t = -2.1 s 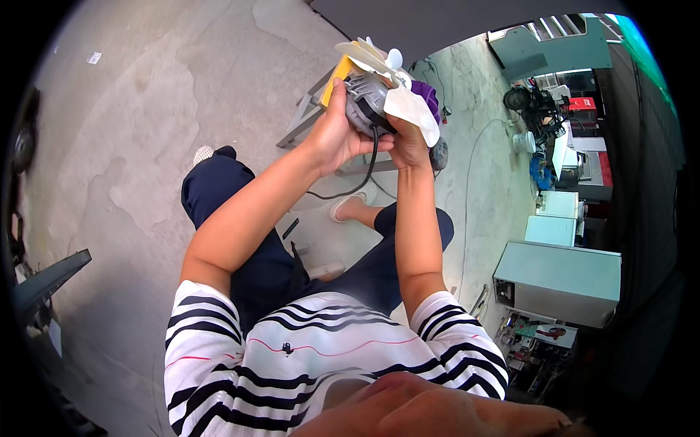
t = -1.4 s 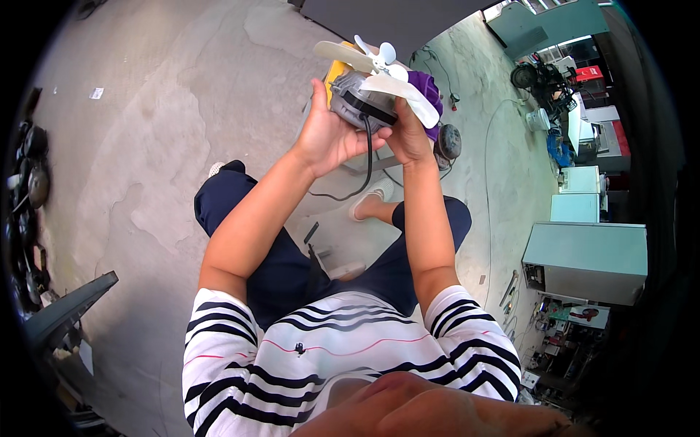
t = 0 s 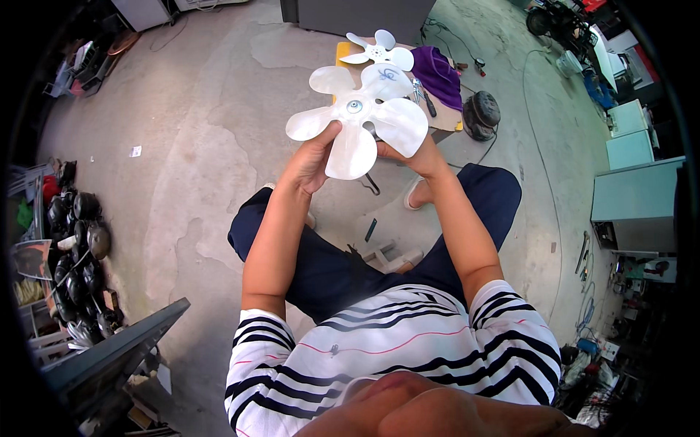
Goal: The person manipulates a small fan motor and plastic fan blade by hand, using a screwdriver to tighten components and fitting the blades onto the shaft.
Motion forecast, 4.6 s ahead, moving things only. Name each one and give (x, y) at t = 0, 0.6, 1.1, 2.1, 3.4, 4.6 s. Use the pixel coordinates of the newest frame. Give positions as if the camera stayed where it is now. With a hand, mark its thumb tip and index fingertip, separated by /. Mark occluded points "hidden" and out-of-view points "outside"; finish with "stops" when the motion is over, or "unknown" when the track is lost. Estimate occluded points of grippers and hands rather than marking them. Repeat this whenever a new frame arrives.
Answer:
silver fan motor with translucent white blades: (355, 118) (364, 126) (357, 161) (418, 182) (381, 197) (410, 203)
long metal bolt: hidden hidden hidden hidden (418, 77) (428, 212)
left hand: (341, 119)/(344, 116) (341, 138)/(337, 123) (354, 166)/(349, 135) (446, 207)/(403, 166) (395, 215)/(347, 181) (419, 216)/(391, 181)
right hand: (367, 153)/(370, 111) (376, 144)/(378, 126) (375, 177)/(377, 139) (424, 192)/(395, 181) (421, 71)/(419, 67) (446, 213)/(442, 215)

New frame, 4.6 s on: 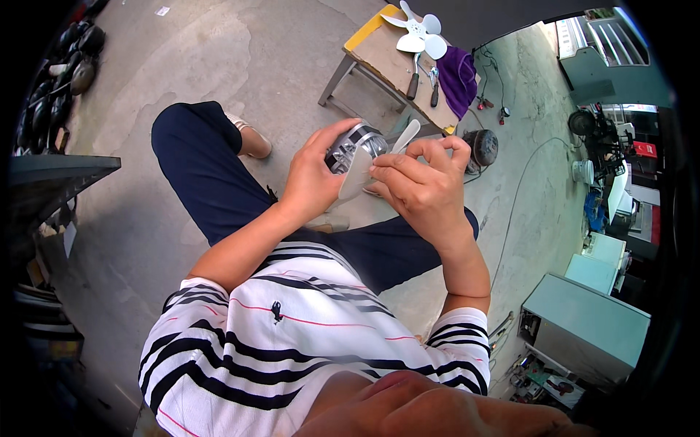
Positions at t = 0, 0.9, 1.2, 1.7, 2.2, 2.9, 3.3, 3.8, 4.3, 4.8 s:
silver fan motor with translucent white blades: (360, 153) (354, 159) (352, 160) (355, 171) (350, 166) (354, 167) (365, 183) (364, 177) (368, 183) (368, 186)
small metal nut: hidden hidden hidden hidden hidden (387, 81) (361, 131) (368, 146) (380, 155) (379, 159)
left hand: (362, 171)/(354, 123) (361, 173)/(355, 131) (358, 175)/(353, 132) (361, 183)/(355, 138) (351, 179)/(346, 133) (352, 184)/(347, 129) (354, 208)/(376, 175) (355, 210)/(384, 187) (345, 198)/(391, 200) (346, 201)/(391, 202)
right hand: (389, 176)/(384, 173) (385, 157)/(380, 150) (383, 153)/(377, 143) (395, 135)/(392, 119) (427, 84)/(425, 80) (389, 84)/(387, 82) (363, 131)/(360, 131) (370, 145)/(365, 147) (380, 154)/(372, 156) (380, 161)/(378, 163)

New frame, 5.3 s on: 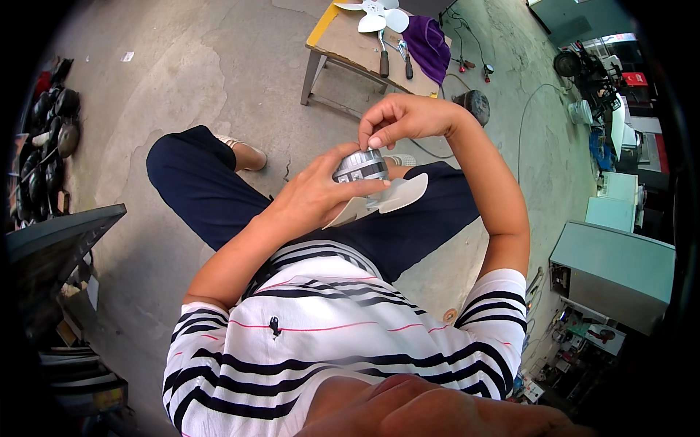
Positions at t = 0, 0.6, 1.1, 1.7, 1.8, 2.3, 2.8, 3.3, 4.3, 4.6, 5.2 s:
silver fan motor with translucent white blades: (362, 176) (357, 173) (347, 161) (344, 160) (344, 160) (345, 158) (349, 157) (348, 156) (348, 156) (349, 156) (330, 150)
small metal nut: (370, 147) (358, 145) (352, 132) (350, 133) (349, 134) (351, 134) hidden hidden hidden hidden hidden
left hand: (353, 210)/(385, 190) (336, 194)/(381, 183) (328, 181)/(369, 169) (332, 176)/(365, 166) (332, 177)/(365, 167) (333, 174)/(365, 165) (338, 174)/(370, 165) (339, 174)/(370, 164) (338, 173)/(372, 164) (338, 174)/(371, 165) (327, 181)/(346, 148)
right hand: (368, 147)/(363, 152) (356, 146)/(367, 149) (363, 121)/(356, 133) (355, 133)/(349, 145) (368, 123)/(356, 136) (362, 128)/(355, 148) (373, 123)/(366, 126) (377, 121)/(363, 125) (374, 128)/(365, 129) (376, 124)/(366, 135) (389, 57)/(385, 53)

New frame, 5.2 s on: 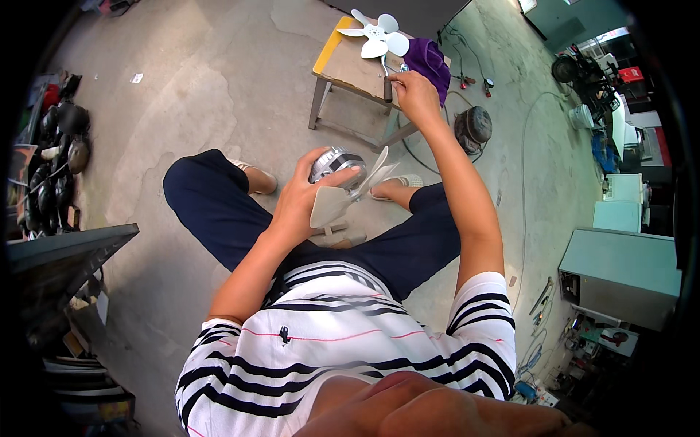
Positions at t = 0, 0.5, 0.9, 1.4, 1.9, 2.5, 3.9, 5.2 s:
silver fan motor with translucent white blades: (341, 176) (317, 163) (303, 152) (297, 136) (330, 149) (347, 175) (356, 189) (326, 148)
left hand: (339, 205)/(356, 174) (318, 188)/(324, 160) (297, 173)/(281, 139) (288, 151)/(265, 130) (322, 172)/(305, 135) (335, 204)/(334, 165) (340, 186)/(340, 166) (325, 167)/(304, 128)
right hand: (394, 82)/(390, 78) (382, 77)/(386, 75) (391, 66)/(388, 69) (385, 143)/(369, 142) (346, 167)/(328, 160) (367, 187)/(350, 172) (374, 203)/(365, 175) (412, 89)/(411, 84)

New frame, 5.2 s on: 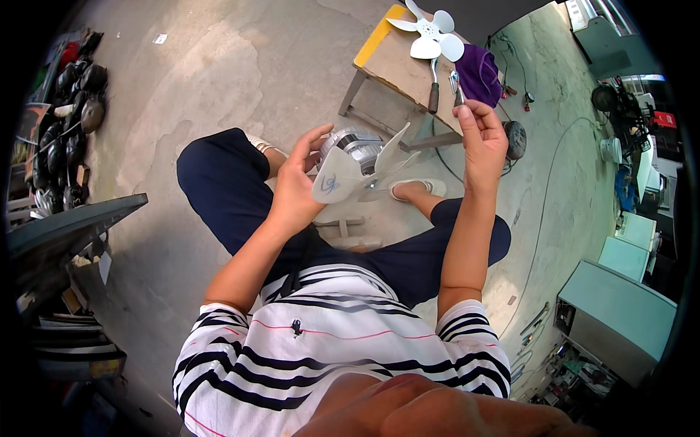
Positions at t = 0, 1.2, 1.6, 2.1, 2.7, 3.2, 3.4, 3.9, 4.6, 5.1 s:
silver fan motor with translucent white blades: (355, 158) (370, 184) (370, 197) (368, 202) (372, 202) (379, 211) (382, 210) (391, 208) (393, 187) (412, 110)
long metal bolt: (459, 96) (385, 194) (389, 192) (388, 195) hidden hidden hidden hidden hidden hidden
small metal nut: hidden hidden hidden hidden hidden (415, 140) (415, 141) (392, 167) (404, 165) (427, 92)
left hand: (351, 180)/(333, 131) (372, 205)/(363, 156) (372, 208)/(368, 166) (371, 213)/(367, 173) (380, 216)/(371, 167) (369, 224)/(379, 176) (370, 227)/(383, 179) (370, 235)/(396, 213) (379, 210)/(408, 207) (398, 129)/(427, 130)
right hand: (460, 108)/(459, 101) (411, 213)/(395, 206) (409, 210)/(407, 209) (400, 199)/(403, 194) (396, 185)/(400, 177) (421, 124)/(400, 125) (417, 135)/(395, 128) (395, 168)/(386, 164) (411, 167)/(399, 164) (432, 91)/(420, 89)

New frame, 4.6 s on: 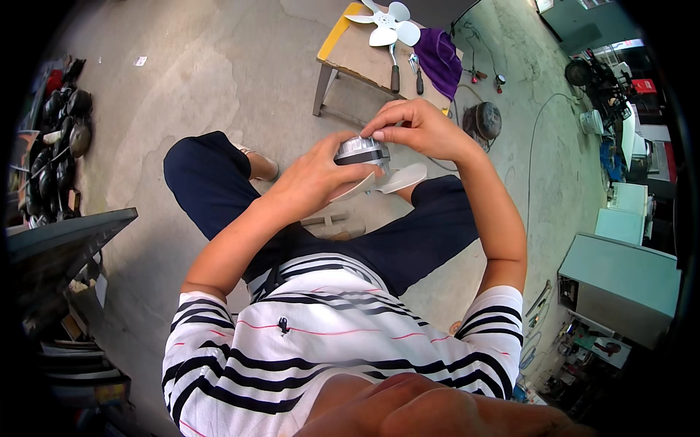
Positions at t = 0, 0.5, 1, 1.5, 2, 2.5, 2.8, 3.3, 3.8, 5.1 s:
silver fan motor with translucent white blades: (363, 160) (374, 89) (388, 47) (388, 44) (383, 50) stops
small metal nut: (371, 137) (387, 71) (400, 33) (401, 30) (394, 31) (399, 32) stops
left hand: (352, 184)/(379, 176) (364, 109)/(390, 105) (369, 67)/(405, 59) (376, 59)/(407, 55) (372, 66)/(403, 61) stops
right hand: (377, 137)/(366, 137) (391, 69)/(380, 70) (405, 33)/(395, 31) (407, 30)/(399, 28) (401, 32)/(403, 25) (418, 29)/(410, 18) (405, 41)/(400, 36) (404, 42)/(400, 40) (405, 39)/(402, 38) (421, 51)/(404, 38)

